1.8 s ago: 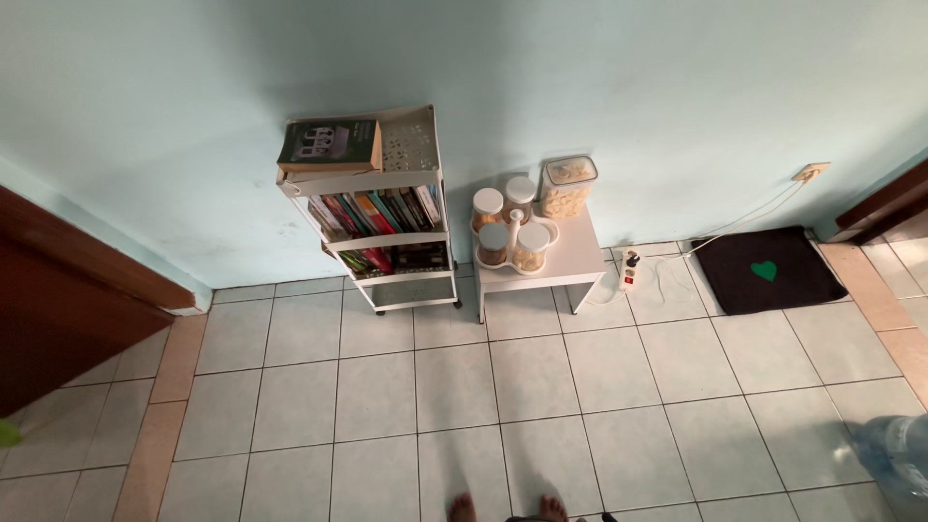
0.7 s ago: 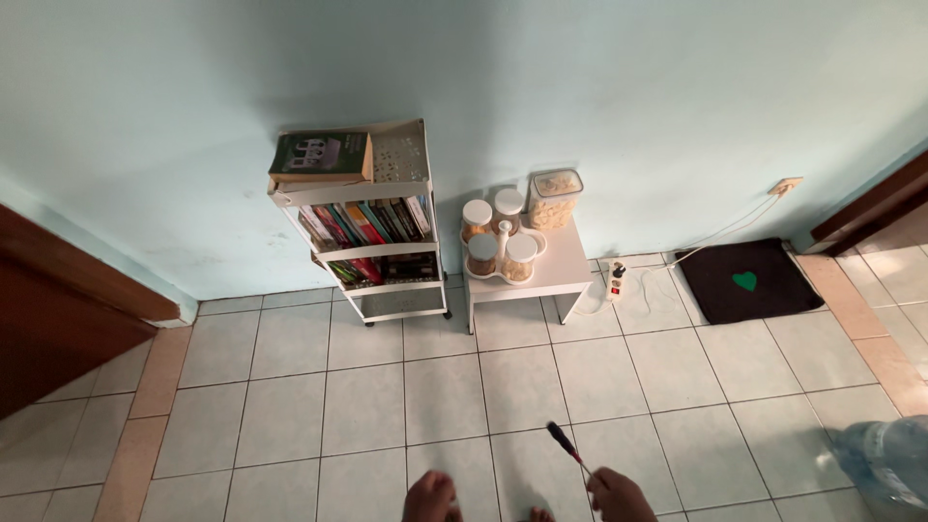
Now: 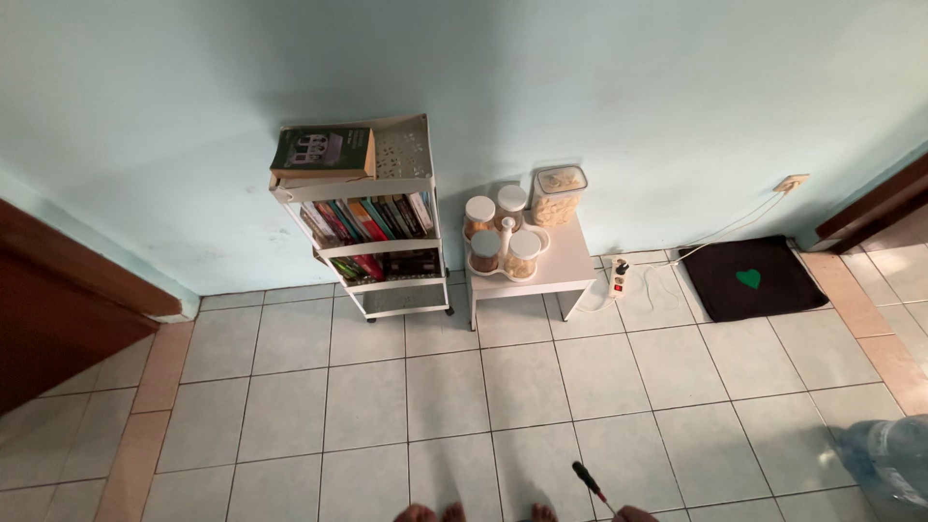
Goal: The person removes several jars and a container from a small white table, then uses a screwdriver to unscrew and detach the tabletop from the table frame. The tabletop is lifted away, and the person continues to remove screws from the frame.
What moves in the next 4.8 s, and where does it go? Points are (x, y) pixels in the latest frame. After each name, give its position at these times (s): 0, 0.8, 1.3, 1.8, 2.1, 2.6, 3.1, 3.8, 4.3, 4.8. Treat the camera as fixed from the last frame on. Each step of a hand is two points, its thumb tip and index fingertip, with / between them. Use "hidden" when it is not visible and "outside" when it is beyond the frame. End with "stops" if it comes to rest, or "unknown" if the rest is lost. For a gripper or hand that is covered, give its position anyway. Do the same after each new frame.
black and red screwdriver: (597, 492) (501, 306) (447, 278) (492, 258) (539, 251) (530, 230) (500, 239) (488, 250) (482, 259) (452, 301)
white caddy with four lidded jars: (506, 236) (506, 236) (506, 236) (506, 236) (506, 236) (506, 236) (506, 236) (521, 234) (530, 239) (503, 269)
left hand: (448, 479)/(444, 487) (409, 334)/(411, 332) (376, 307)/(379, 307) (462, 260)/(469, 260) (533, 244)/(537, 250) (538, 229)/(543, 231) (507, 224)/(508, 230) (495, 240)/(495, 247) (494, 249)/(491, 257) (460, 290)/(462, 292)
right hand: (596, 490)/(598, 505) (510, 336)/(503, 346) (459, 303)/(450, 313) (500, 283)/(489, 290) (545, 276)/(535, 283) (573, 255)/(568, 258) (539, 198)/(538, 196) (520, 215)/(521, 206) (527, 222)/(529, 214) (499, 257)/(500, 245)

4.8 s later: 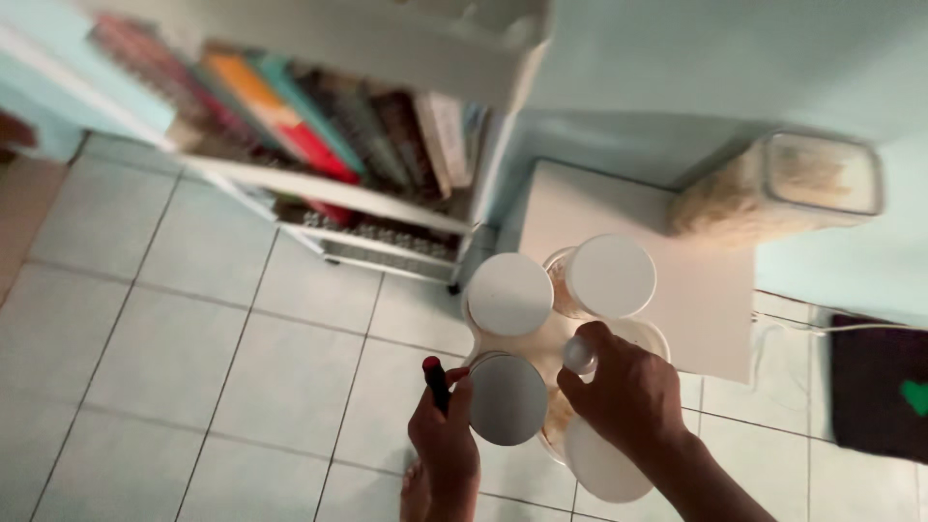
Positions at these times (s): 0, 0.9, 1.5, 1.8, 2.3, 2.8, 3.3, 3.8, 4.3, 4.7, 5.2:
black and red screwdriver: (439, 393) (123, 437) (153, 389) (145, 400) (134, 372) (277, 371) (518, 415) (528, 422) (488, 442) (428, 437) (259, 445)
white caddy with four lidded jars: (563, 358) (251, 343) (223, 315) (227, 319) (178, 325) stops
tall clear snack container: (780, 191) (780, 191) (780, 191) (780, 191) (780, 191) (780, 191) (780, 191) (780, 180) (791, 238) (606, 314) (343, 314)
left hand: (462, 380)/(466, 376) (143, 418)/(139, 407) (165, 382)/(173, 373) (162, 385)/(169, 380) (152, 364)/(164, 355) (300, 349)/(319, 371) (546, 367)/(558, 379) (558, 386)/(565, 396) (513, 408)/(523, 416) (461, 419)/(467, 429) (275, 431)/(290, 446)
right hand: (569, 371)/(581, 342) (227, 352)/(242, 320) (203, 322)/(213, 297) (212, 322)/(217, 303) (171, 323)/(180, 280) (300, 365)/(295, 310) (702, 261)/(747, 179) (793, 233)/(853, 100) (761, 280)/(857, 176) (609, 358)/(657, 237) (340, 361)/(367, 244)

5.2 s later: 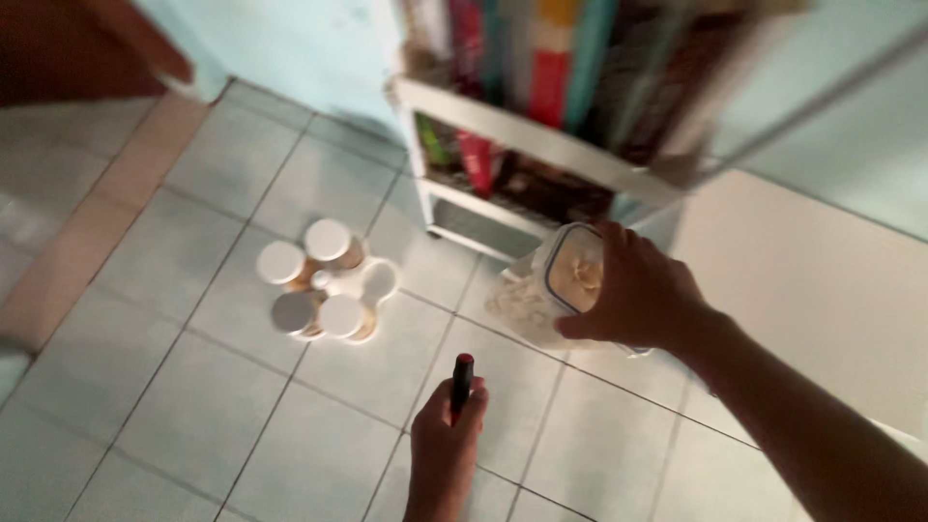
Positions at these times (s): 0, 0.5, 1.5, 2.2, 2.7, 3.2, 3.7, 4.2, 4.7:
black and red screwdriver: (461, 394) (317, 374) (352, 340) (636, 468) (894, 518) outside outside outside outside
tall clear snack container: (563, 290) (440, 265) (408, 282) stops
small white table: (812, 304) (812, 304) (812, 304) (812, 304) (812, 304) (812, 304) (894, 398) (858, 443) (831, 429)
left hand: (481, 385)/(485, 403) (328, 362)/(343, 376) (362, 344)/(368, 332) (646, 477)/(636, 458) (740, 423)/(737, 399) (774, 450)/(831, 394) (772, 472)/(793, 409) (747, 472)/(764, 424) outside/(737, 475)
right hand: (565, 332)/(601, 229) (413, 283)/(460, 218) (415, 252)/(450, 223) (663, 481)/(649, 467) outside outside/(911, 488) outside outside outside

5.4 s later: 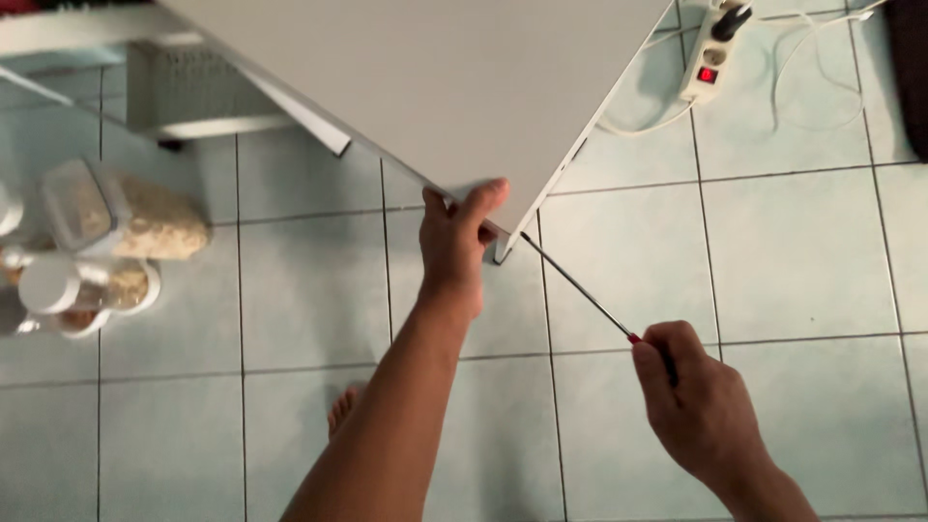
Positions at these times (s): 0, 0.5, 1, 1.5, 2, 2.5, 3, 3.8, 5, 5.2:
small white table: (457, 58) (464, 84) (459, 95) stops
right hand: (635, 344)/(650, 349) (627, 349)/(637, 354) (622, 346)/(634, 351) (639, 330)/(644, 328) (622, 336)/(624, 366) (636, 338)/(599, 337) (627, 342)/(594, 322) (633, 332)/(629, 334) (636, 339)/(631, 322) (649, 349)/(604, 329)

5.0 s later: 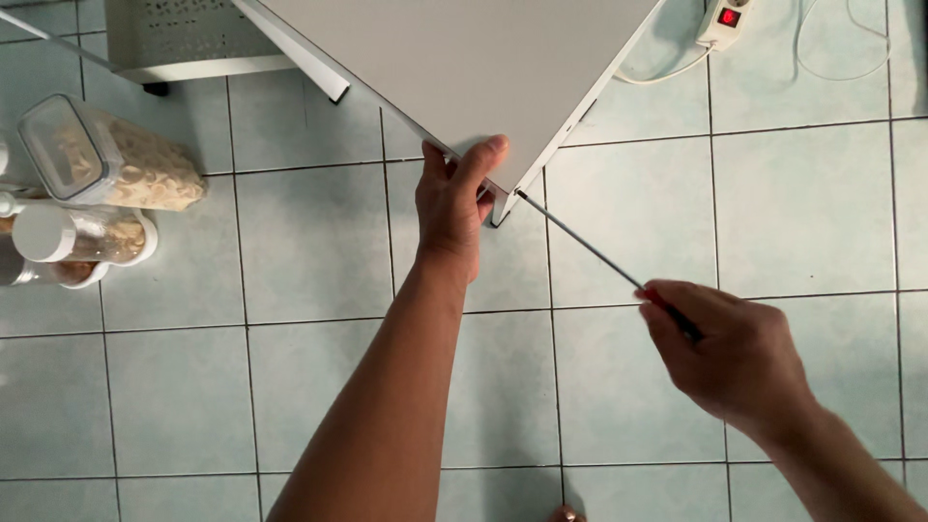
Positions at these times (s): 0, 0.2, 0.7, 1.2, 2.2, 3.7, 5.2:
black and red screwdriver: (628, 278) (628, 284) (624, 292) (637, 278) (650, 267) (634, 271) (640, 271)
right hand: (648, 306)/(643, 288) (662, 317)/(614, 295) (649, 316)/(626, 329) (659, 311)/(655, 300) (674, 299)/(680, 289) (673, 293)/(664, 310) (668, 294)/(672, 300)

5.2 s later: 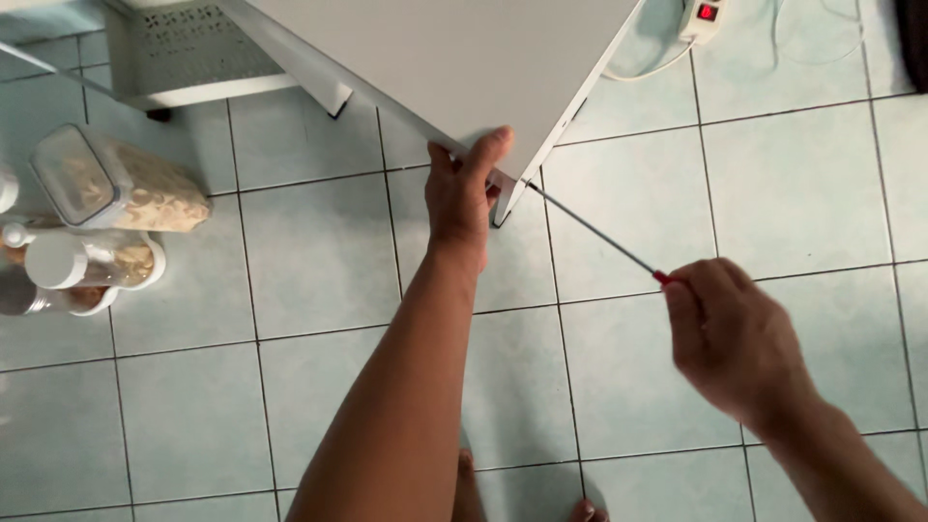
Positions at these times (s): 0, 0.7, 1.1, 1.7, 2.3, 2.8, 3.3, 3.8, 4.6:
black and red screwdriver: (642, 264) (630, 273) (627, 272) (618, 270) (625, 268) (626, 268) (635, 267) (625, 258) (635, 256)
left hand: (501, 135)/(470, 123) (497, 142)/(473, 135) (514, 208)/(511, 204) (517, 185)/(527, 189) (515, 183)/(522, 187) (518, 190)/(525, 191) (514, 183)/(524, 184) (512, 179)/(530, 175) (519, 169)/(529, 181)
right hand: (670, 284)/(674, 290) (672, 287)/(671, 318) (644, 299)/(668, 307) (660, 297)/(654, 308) (663, 298)/(658, 293) (664, 300)/(659, 285) (666, 302)/(673, 275) stops

